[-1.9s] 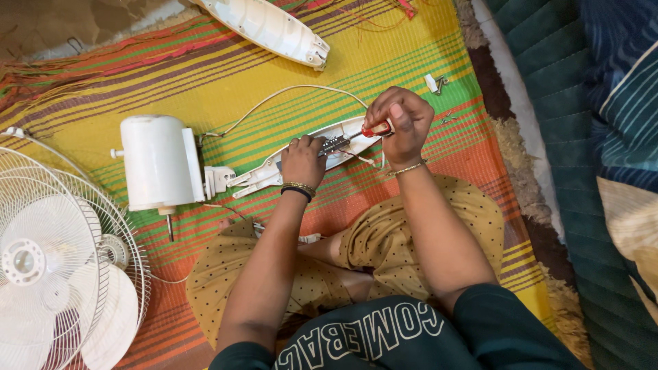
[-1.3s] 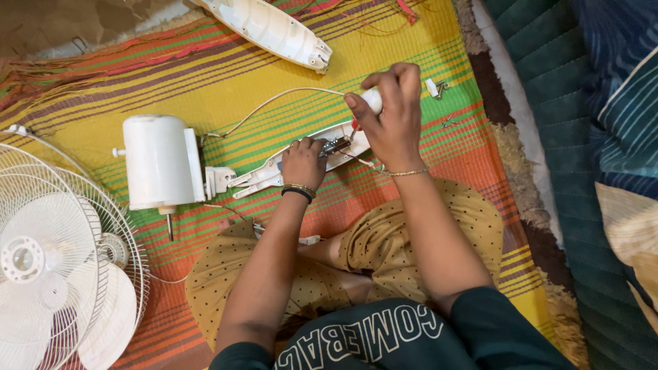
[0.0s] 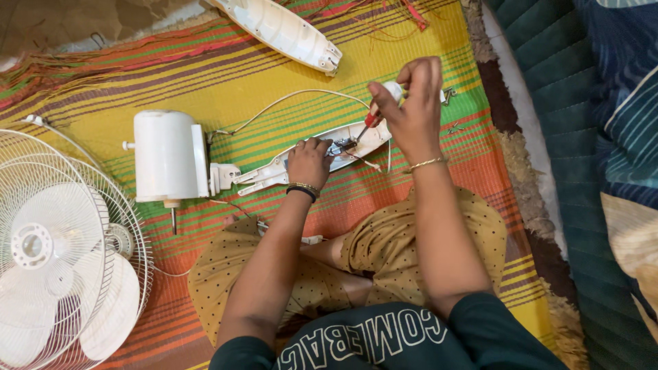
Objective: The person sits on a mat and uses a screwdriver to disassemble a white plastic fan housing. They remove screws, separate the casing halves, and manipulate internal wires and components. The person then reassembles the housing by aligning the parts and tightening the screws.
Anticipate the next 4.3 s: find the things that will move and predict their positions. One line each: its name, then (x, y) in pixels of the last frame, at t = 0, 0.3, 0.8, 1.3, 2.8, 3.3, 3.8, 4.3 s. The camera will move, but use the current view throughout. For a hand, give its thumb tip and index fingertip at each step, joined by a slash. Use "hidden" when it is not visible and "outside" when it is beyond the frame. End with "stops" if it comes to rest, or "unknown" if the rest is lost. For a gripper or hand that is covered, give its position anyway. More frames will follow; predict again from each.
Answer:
red and white screwdriver: (375, 114) (376, 114) (377, 120) (371, 131) (380, 127) (372, 126) (383, 134) (374, 149)
left hand: (332, 159)/(330, 143) (331, 160)/(330, 144) (336, 160)/(334, 129) (375, 143)/(364, 123) (375, 140)/(370, 124) (367, 142)/(363, 130) (374, 142)/(378, 123) (371, 160)/(384, 126)
right hand: (374, 86)/(400, 83) (370, 92)/(397, 78) (392, 101)/(394, 92) (370, 101)/(369, 99) (379, 120)/(382, 119) (357, 96)/(363, 95) (382, 100)/(386, 106) (382, 138)/(382, 147)

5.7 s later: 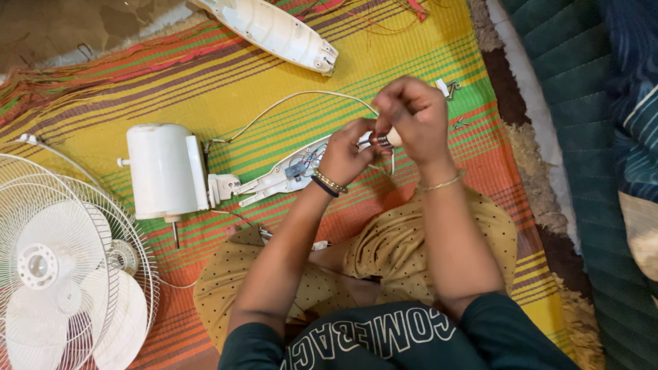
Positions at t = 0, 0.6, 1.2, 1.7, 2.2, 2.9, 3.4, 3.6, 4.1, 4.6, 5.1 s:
red and white screwdriver: (385, 140) (374, 132) (373, 138) (374, 140) (377, 124) (367, 131) (366, 125) (358, 123) (365, 127) stops
left hand: (376, 151)/(377, 129) (365, 152)/(369, 130) (374, 154)/(371, 135) (374, 157)/(377, 137) (376, 145)/(369, 115) (369, 149)/(367, 122) (365, 148)/(360, 117) (363, 142)/(353, 120) (366, 141)/(365, 116) (361, 142)/(363, 121) (362, 141)/(357, 118)
right hand: (382, 102)/(383, 109) (352, 120)/(359, 126) (358, 138)/(363, 142) (364, 141)/(367, 142) (370, 128)/(386, 111) (373, 143)/(360, 120) (374, 134)/(360, 103) (356, 141)/(359, 101) (384, 132)/(359, 110) (386, 123)/(366, 112) (401, 87)/(392, 83)

